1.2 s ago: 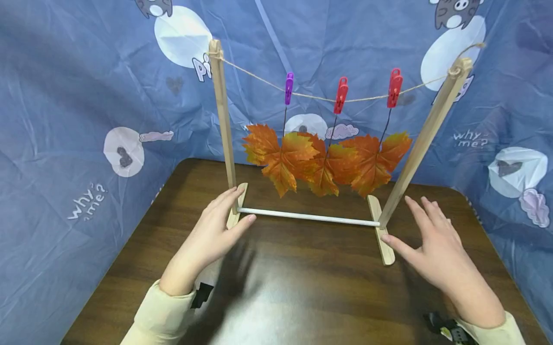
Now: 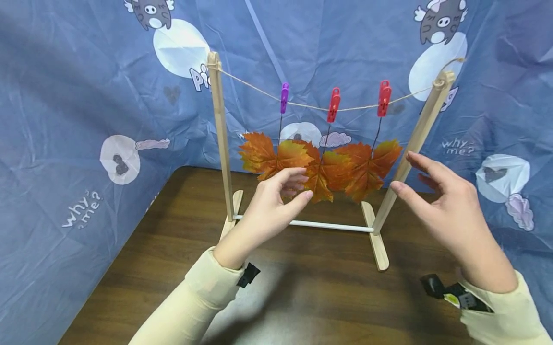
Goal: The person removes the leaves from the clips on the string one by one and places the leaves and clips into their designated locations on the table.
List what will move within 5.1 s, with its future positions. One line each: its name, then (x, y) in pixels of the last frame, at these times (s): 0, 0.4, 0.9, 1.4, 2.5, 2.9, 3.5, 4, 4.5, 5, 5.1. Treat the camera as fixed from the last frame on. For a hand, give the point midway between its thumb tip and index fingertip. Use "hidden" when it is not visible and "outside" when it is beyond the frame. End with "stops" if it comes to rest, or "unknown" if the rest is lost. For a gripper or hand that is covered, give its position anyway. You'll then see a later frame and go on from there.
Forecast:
orange maple leaf: (366, 169) (366, 169) (366, 169) (366, 169) (369, 171) (368, 172) (368, 175) (377, 183) (375, 193) (371, 210) (374, 214)
red clothespin: (384, 99) (384, 99) (384, 99) (384, 99) (384, 99) (383, 101) (385, 100) (393, 90) (401, 82) (406, 78) (407, 81)
left hand: (305, 182) (328, 171) (347, 156) (361, 140) (376, 129) (376, 131) (375, 133) (380, 138) (385, 148) (385, 165) (385, 168)
right hand: (391, 171) (392, 145) (392, 121) (389, 97) (373, 93) (371, 96) (374, 90) (387, 78) (399, 67) (404, 64) (405, 68)

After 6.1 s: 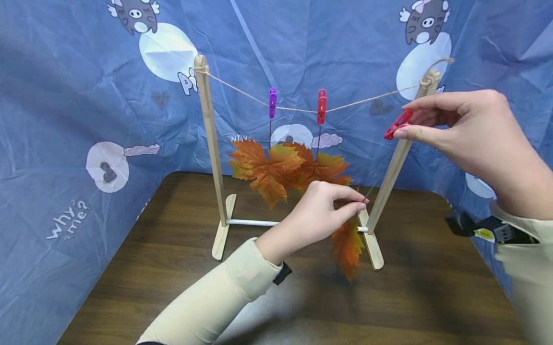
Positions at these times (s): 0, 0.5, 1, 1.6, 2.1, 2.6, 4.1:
orange maple leaf: (347, 245) (331, 254) (310, 260) (286, 268) (264, 278) (244, 293) (231, 309)
red clothespin: (398, 125) (393, 154) (381, 188) (363, 210) (351, 228) (346, 242) (343, 252)
left hand: (359, 203) (341, 213) (318, 221) (295, 226) (278, 229) (265, 239) (254, 261)
right hand: (392, 126) (384, 157) (373, 189) (356, 209) (348, 226) (342, 239) (339, 251)

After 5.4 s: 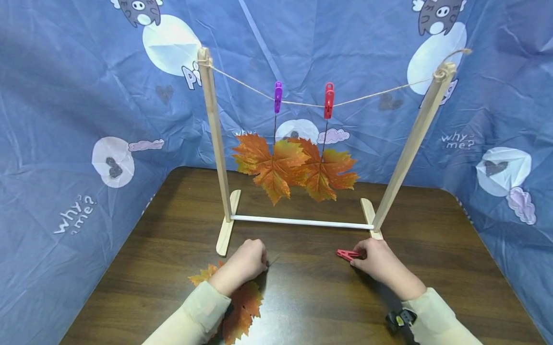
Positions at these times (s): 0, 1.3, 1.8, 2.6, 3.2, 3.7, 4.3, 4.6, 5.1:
left hand: (262, 263) (264, 250) (272, 237) (278, 229) (284, 221) (287, 215) (289, 204) (293, 196) (295, 185)
right hand: (346, 255) (346, 249) (348, 241) (352, 227) (353, 216) (351, 208) (352, 194) (353, 183) (353, 169)

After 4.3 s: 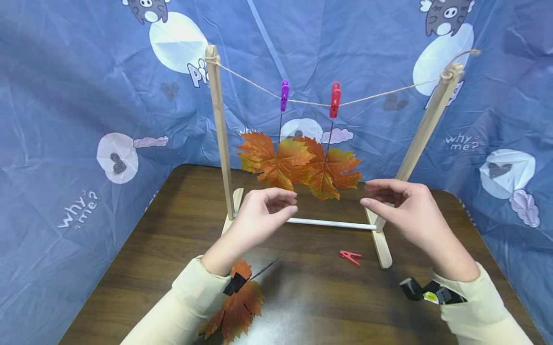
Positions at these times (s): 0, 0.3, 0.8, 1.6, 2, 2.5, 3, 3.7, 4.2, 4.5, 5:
left hand: (293, 202) (297, 195) (300, 184) (310, 163) (313, 156) (319, 142) (324, 132) (331, 133) (329, 138) stops
right hand: (356, 193) (357, 183) (358, 168) (355, 139) (351, 123) (349, 106) (339, 94) (325, 95) (324, 99) (326, 95) (332, 82)

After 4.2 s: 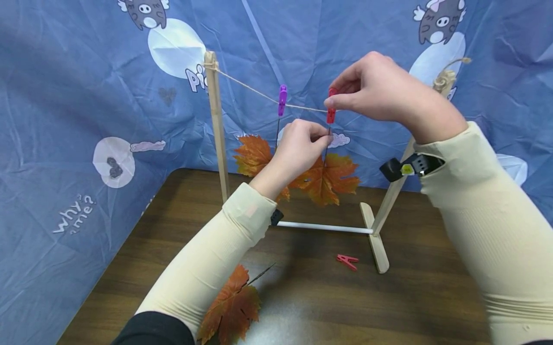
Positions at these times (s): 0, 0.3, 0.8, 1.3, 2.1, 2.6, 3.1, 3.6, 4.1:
orange maple leaf: (327, 176) (328, 179) (330, 183) (326, 191) (324, 201) (324, 213) (320, 221) (312, 233) (300, 246)
red clothespin: (332, 106) (333, 106) (336, 99) (340, 87) (349, 94) (358, 105) (360, 127) (360, 146) (356, 166)
left hand: (327, 142) (327, 145) (329, 144) (328, 148) (334, 160) (336, 170) (333, 180) (325, 193) (317, 206)
right hand: (322, 104) (324, 100) (330, 88) (338, 75) (347, 86) (355, 103) (357, 124) (354, 147) (350, 167)

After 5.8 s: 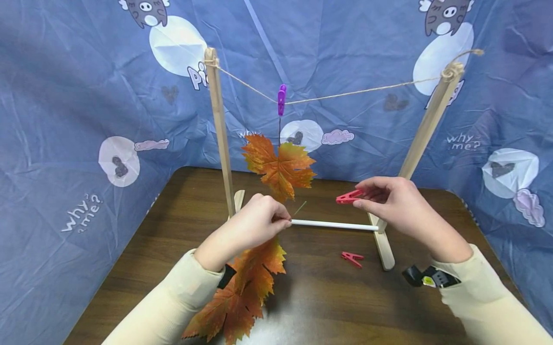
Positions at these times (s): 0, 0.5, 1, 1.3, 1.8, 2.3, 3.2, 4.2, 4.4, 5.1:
orange maple leaf: (258, 265) (250, 274) (243, 282) (238, 288) (238, 294) (236, 300) (237, 305) stops
red clothespin: (350, 196) (345, 210) (344, 223) (343, 232) (341, 242) (340, 253) (343, 266) (343, 270) stops
left hand: (288, 221) (277, 227) (267, 233) (262, 238) (258, 242) (254, 242) (257, 253) (256, 253) (257, 253) (268, 233)
right hand: (347, 197) (345, 212) (343, 223) (343, 231) (341, 242) (340, 253) (347, 267) (346, 272) (345, 272) (341, 246)

